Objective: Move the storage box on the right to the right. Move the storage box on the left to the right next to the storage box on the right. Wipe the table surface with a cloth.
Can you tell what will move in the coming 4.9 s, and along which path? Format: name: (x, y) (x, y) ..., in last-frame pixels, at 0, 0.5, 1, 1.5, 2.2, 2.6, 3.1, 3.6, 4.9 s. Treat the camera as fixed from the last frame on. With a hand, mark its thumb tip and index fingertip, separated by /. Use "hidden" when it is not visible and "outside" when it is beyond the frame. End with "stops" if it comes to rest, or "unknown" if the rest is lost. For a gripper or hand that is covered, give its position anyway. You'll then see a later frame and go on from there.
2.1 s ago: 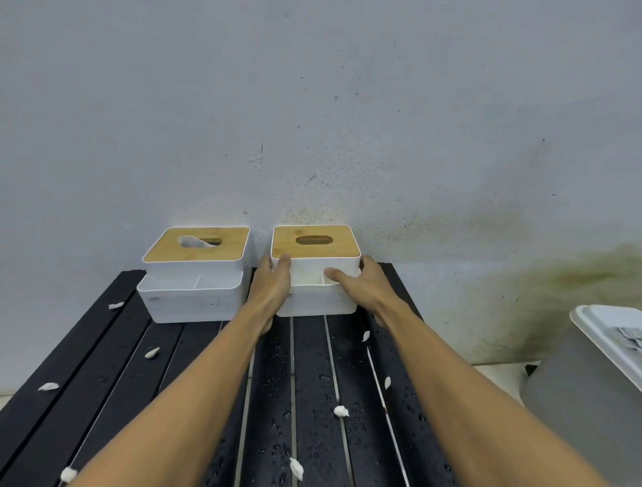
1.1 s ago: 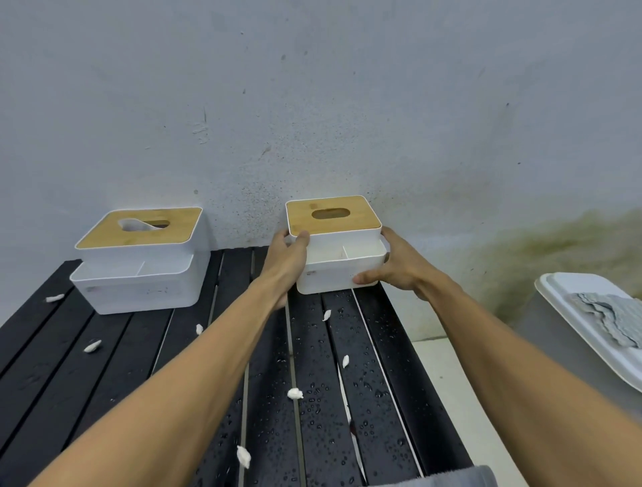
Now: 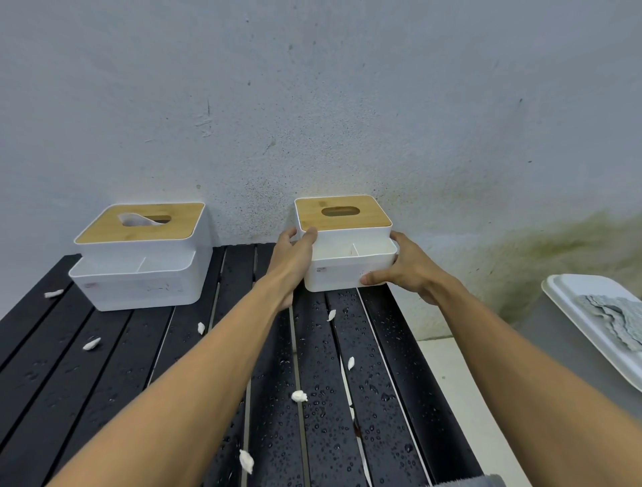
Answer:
white storage box with bamboo lid and tissue: (142, 256) (142, 256) (147, 255) (154, 254) (226, 236) (244, 243) (250, 250) stops
gray cleaning cloth: (473, 482) hidden hidden hidden hidden hidden hidden hidden outside
left hand: (314, 227)/(303, 226) (170, 196)/(168, 180) (82, 262)/(93, 268) (79, 274)/(92, 283) (161, 249)/(171, 274) (186, 256)/(190, 277) (194, 266)/(200, 285) (194, 260)/(198, 279) outside
right hand: (362, 287)/(380, 237) (325, 232)/(366, 177) (162, 296)/(222, 235) (159, 294)/(187, 251) (261, 276)/(292, 196) (282, 281)/(295, 203) (286, 285)/(295, 214) (286, 284)/(296, 216) outside/(393, 473)

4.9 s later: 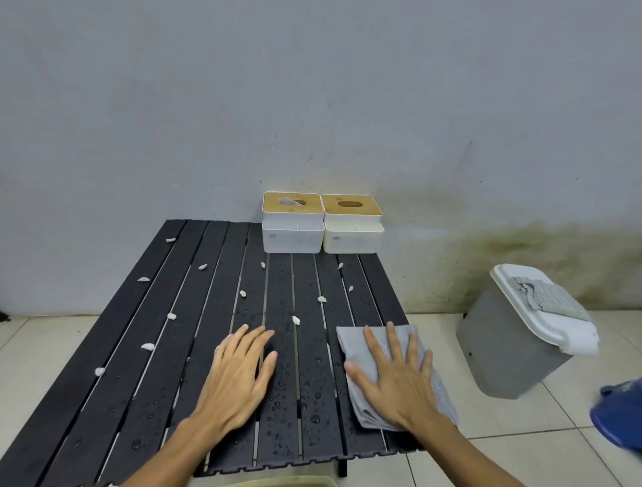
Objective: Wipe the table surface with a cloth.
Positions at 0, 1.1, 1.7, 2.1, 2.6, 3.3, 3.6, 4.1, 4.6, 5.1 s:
gray cleaning cloth: (391, 376) (346, 299) (371, 285) (352, 279) (318, 288) (315, 277) (281, 275) (330, 247) (294, 276) (270, 277)
left hand: (271, 353)/(272, 331) (274, 338)/(273, 315) (263, 322)/(258, 311) (261, 321)/(255, 312) (259, 319)/(256, 311) (246, 305)/(239, 284) (242, 301)/(227, 279) (231, 296)/(226, 281) stops
right hand: (351, 362)/(369, 324) (324, 287)/(324, 269) (371, 258)/(373, 269) (330, 259)/(336, 251) (320, 263)/(314, 291) (288, 261)/(293, 255) (254, 266)/(258, 258) (336, 220)/(325, 248) (266, 262)/(271, 255) (249, 271)/(252, 264)

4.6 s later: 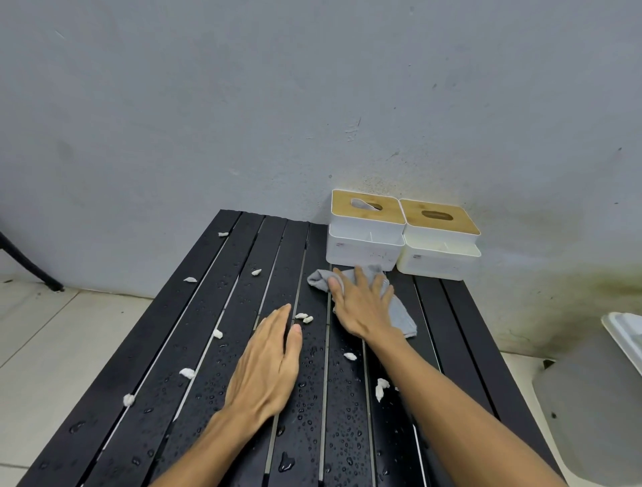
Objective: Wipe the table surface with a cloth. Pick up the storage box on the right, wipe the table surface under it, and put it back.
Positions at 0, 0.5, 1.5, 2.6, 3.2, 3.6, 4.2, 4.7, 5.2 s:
gray cleaning cloth: (363, 299) (334, 297) (352, 348) (406, 338) (409, 374) (452, 370) (459, 360) (448, 355) (452, 353)
left hand: (295, 324)/(288, 299) (295, 325)/(288, 297) (285, 322)/(284, 296) (283, 318)/(284, 293) (292, 320)/(294, 294) (299, 317)/(296, 292) (409, 261)/(398, 234) (415, 264)/(407, 249) (416, 251)/(417, 240)
right hand: (332, 278)/(336, 268) (313, 289)/(313, 277) (338, 342)/(317, 348) (385, 334)/(378, 305) (391, 382)/(366, 357) (471, 343)/(433, 334) (417, 354)/(432, 312) (403, 348)/(417, 326) (399, 348)/(423, 306)

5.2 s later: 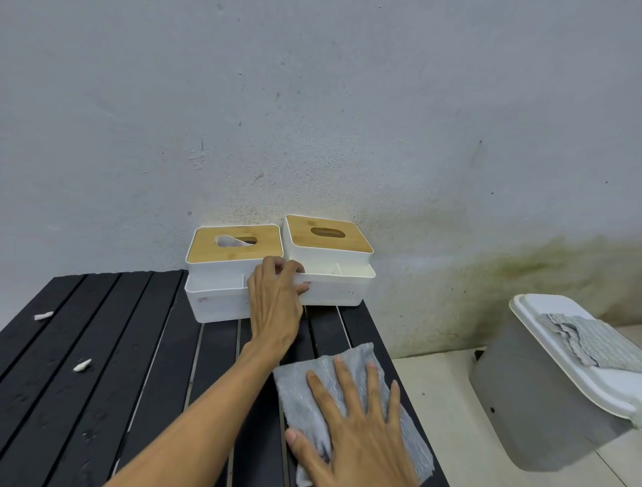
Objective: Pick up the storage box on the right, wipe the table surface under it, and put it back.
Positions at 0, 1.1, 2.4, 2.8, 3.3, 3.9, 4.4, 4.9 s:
cream storage box with bamboo lid: (329, 261) (317, 204) (310, 199) (320, 208) (331, 253) (327, 263) stops
gray cleaning cloth: (349, 412) (336, 306) (319, 281) (329, 335) (361, 393) (365, 394) (364, 392) (355, 391)
left hand: (299, 287)/(297, 273) (280, 229)/(275, 210) (268, 224)/(263, 206) (278, 237)/(277, 219) (296, 281)/(300, 267) (305, 289)/(306, 277) (300, 296)/(295, 286) (211, 263)/(187, 247)
right hand: (283, 426)/(313, 355) (309, 292)/(322, 274) (285, 283)/(288, 264) (298, 346)/(295, 314) (322, 411)/(320, 381) (323, 412)/(321, 378) (322, 413)/(320, 379) (312, 413)/(311, 366)

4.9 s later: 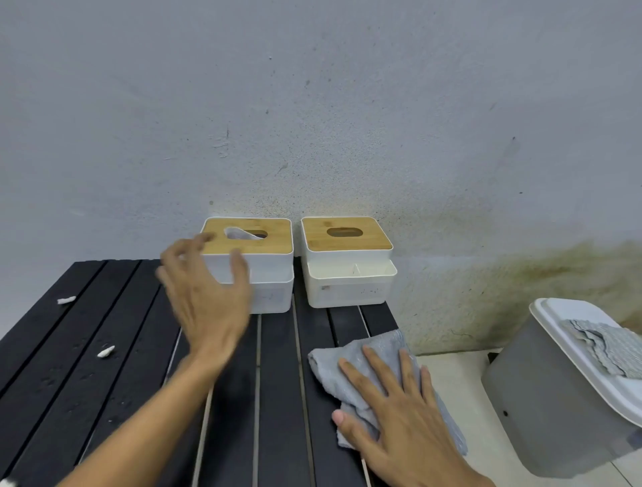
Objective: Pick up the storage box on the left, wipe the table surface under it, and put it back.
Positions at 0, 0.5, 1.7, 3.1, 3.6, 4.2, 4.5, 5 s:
white storage box with bamboo lid and tissue: (249, 264) (245, 265) (154, 205) (226, 250) (251, 270) (260, 264) stops
gray cleaning cloth: (381, 392) (324, 394) (227, 294) (206, 370) (209, 394) (211, 392) (206, 392) (184, 357)
left hand: (238, 254)/(214, 237) (194, 275)/(198, 294) (64, 215)/(84, 233) (160, 262)/(167, 287) (197, 279)/(195, 302) (206, 274)/(210, 296) (187, 259)/(192, 293) outside
right hand: (339, 412)/(335, 363) (290, 415)/(274, 370) (181, 296)/(187, 274) (166, 387)/(170, 342) (167, 414)/(167, 363) (162, 415)/(165, 363) (160, 410)/(165, 360) (150, 348)/(162, 319)

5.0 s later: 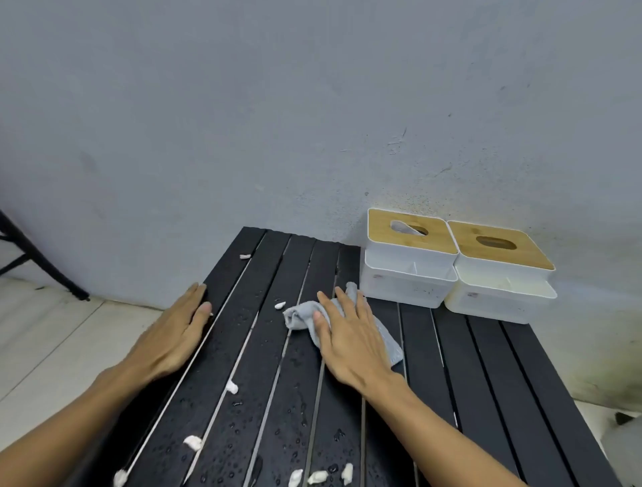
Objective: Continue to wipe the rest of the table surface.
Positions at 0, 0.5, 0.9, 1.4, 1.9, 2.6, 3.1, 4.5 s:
gray cleaning cloth: (341, 326) (315, 270) (309, 259) (285, 242) (258, 234) (251, 246) (244, 298) (265, 294)
left hand: (208, 302)/(204, 283) (209, 302)/(201, 277) (209, 301)/(200, 277) (207, 302)/(198, 278) (207, 302)/(199, 279) (205, 301)/(196, 274) (199, 302)/(180, 267) (194, 304)/(191, 276)
right hand: (320, 312)/(322, 289) (301, 252)/(308, 252) (286, 249)/(297, 236) (272, 230)/(282, 234) (248, 225)/(260, 237) (216, 238)/(218, 244) (231, 256)/(214, 258) (250, 296)/(247, 272)

